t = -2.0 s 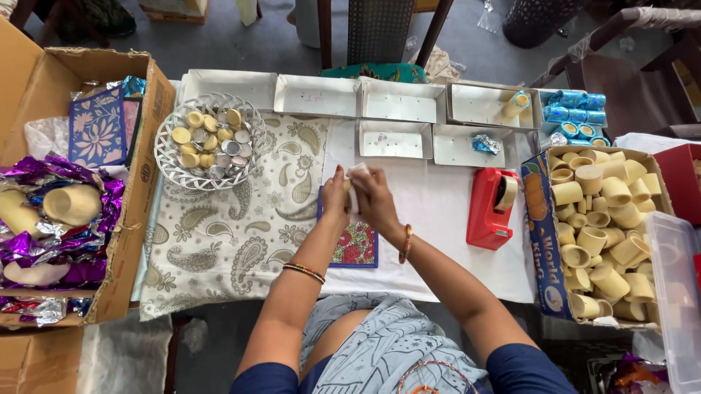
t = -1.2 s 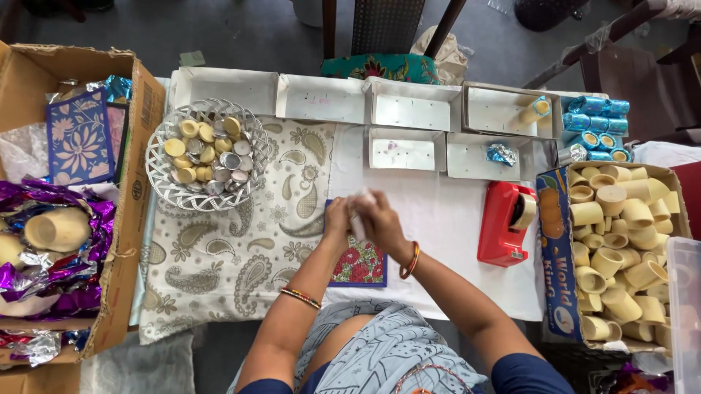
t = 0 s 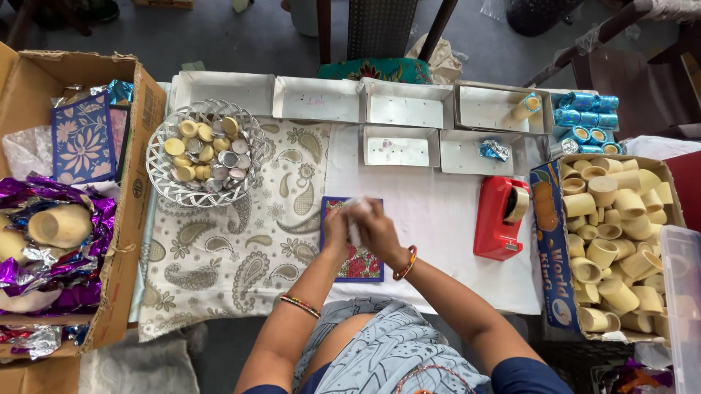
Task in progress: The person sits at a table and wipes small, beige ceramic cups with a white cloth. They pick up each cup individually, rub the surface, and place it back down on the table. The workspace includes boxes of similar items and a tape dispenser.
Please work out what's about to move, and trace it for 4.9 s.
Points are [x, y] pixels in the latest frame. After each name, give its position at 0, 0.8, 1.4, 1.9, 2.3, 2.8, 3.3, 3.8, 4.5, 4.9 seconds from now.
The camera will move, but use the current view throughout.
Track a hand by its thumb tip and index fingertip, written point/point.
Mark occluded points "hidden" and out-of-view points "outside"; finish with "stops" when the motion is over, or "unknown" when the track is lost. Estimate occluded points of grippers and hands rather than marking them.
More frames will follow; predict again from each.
white cloth: [355, 216] [367, 205] [386, 182] [368, 200] [354, 215] [358, 205] [367, 196] [374, 195] [365, 209] [370, 197]
small beige ceramic cup: hidden [356, 226] [367, 214] hidden hidden hidden [356, 214] [363, 221] [362, 194] [361, 193]
left hand: [348, 205]/[353, 208] [353, 199]/[362, 204] [358, 199]/[368, 191] [353, 198]/[365, 199] [345, 198]/[356, 192] [346, 195]/[356, 195] [357, 194]/[360, 193] [355, 197]/[365, 195] [357, 186]/[355, 184] [351, 192]/[359, 187]
right hand: [357, 213]/[352, 200] [366, 204]/[365, 191] [381, 187]/[383, 175] [370, 203]/[367, 191] [355, 209]/[351, 199] [359, 208]/[354, 195] [367, 196]/[364, 187] [363, 207]/[372, 200] [371, 209]/[378, 205] [363, 208]/[371, 205]

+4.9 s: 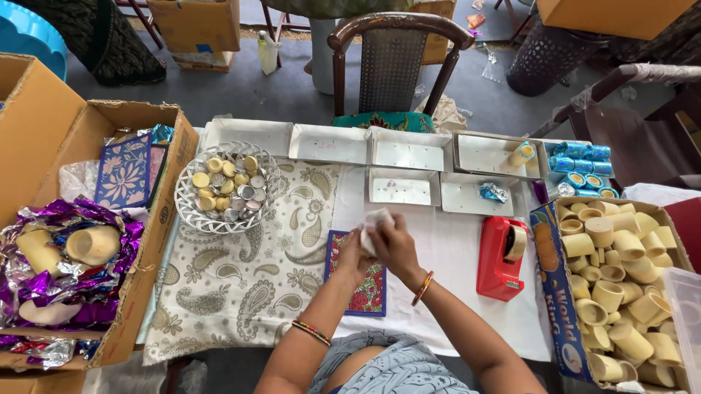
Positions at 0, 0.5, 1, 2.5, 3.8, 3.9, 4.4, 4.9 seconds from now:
white cloth: [372, 228] [364, 243] [362, 241] [377, 228] [369, 241] [364, 248] [363, 246] [364, 242]
small beige ceramic cup: [366, 227] [365, 226] [363, 223] [365, 242] [365, 235] [365, 235] hidden hidden
right hand: [366, 238]/[374, 236] [365, 243]/[375, 242] [368, 234]/[383, 222] [377, 228]/[385, 214] [373, 246]/[371, 237] [368, 250]/[365, 242] stops

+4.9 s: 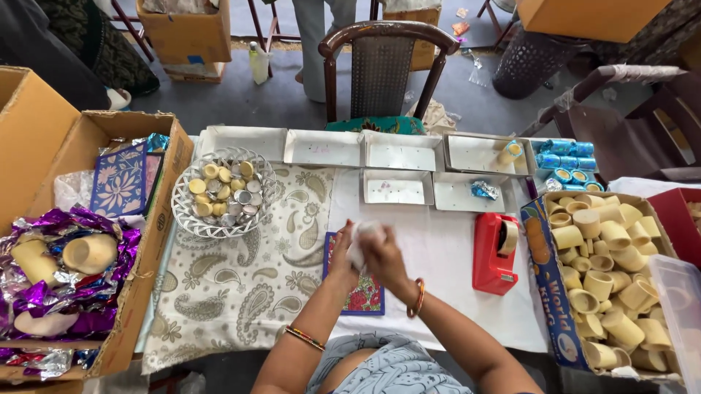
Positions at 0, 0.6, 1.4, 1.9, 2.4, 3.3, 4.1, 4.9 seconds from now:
white cloth: [363, 240] [374, 225] [382, 223] [365, 252] [355, 255] stops
left hand: [350, 223]/[355, 226] [349, 228]/[354, 224] [355, 229]/[359, 229] [349, 229]/[352, 227] [346, 230]/[349, 230] [342, 238]/[352, 234] [343, 229]/[351, 231] [347, 225]/[351, 227]
right hand: [365, 243]/[363, 236] [369, 239]/[367, 231] [377, 228]/[377, 222] [369, 251]/[369, 242] [361, 254]/[357, 245] [356, 247]/[355, 237] [362, 250]/[360, 243] [363, 253]/[357, 243]

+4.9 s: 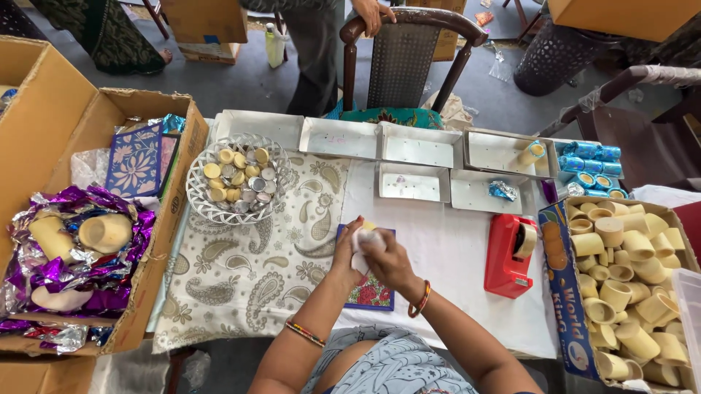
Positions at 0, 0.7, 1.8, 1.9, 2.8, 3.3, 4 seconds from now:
white cloth: [366, 245] [372, 228] [376, 231] [368, 237] [392, 223] [397, 227] [375, 246]
small beige ceramic cup: [366, 229] hidden hidden [368, 221] [373, 240] [379, 248] hidden
left hand: [359, 219]/[363, 221] [364, 219]/[368, 217] [363, 217]/[369, 215] [357, 216]/[365, 216] [371, 221]/[381, 227] [379, 230]/[374, 231] [365, 226]/[369, 224]
right hand: [374, 248]/[369, 238] [376, 236]/[372, 226] [377, 234]/[375, 226] [373, 241]/[369, 232] [384, 236]/[382, 227] [393, 237]/[392, 226] [377, 251]/[375, 241]

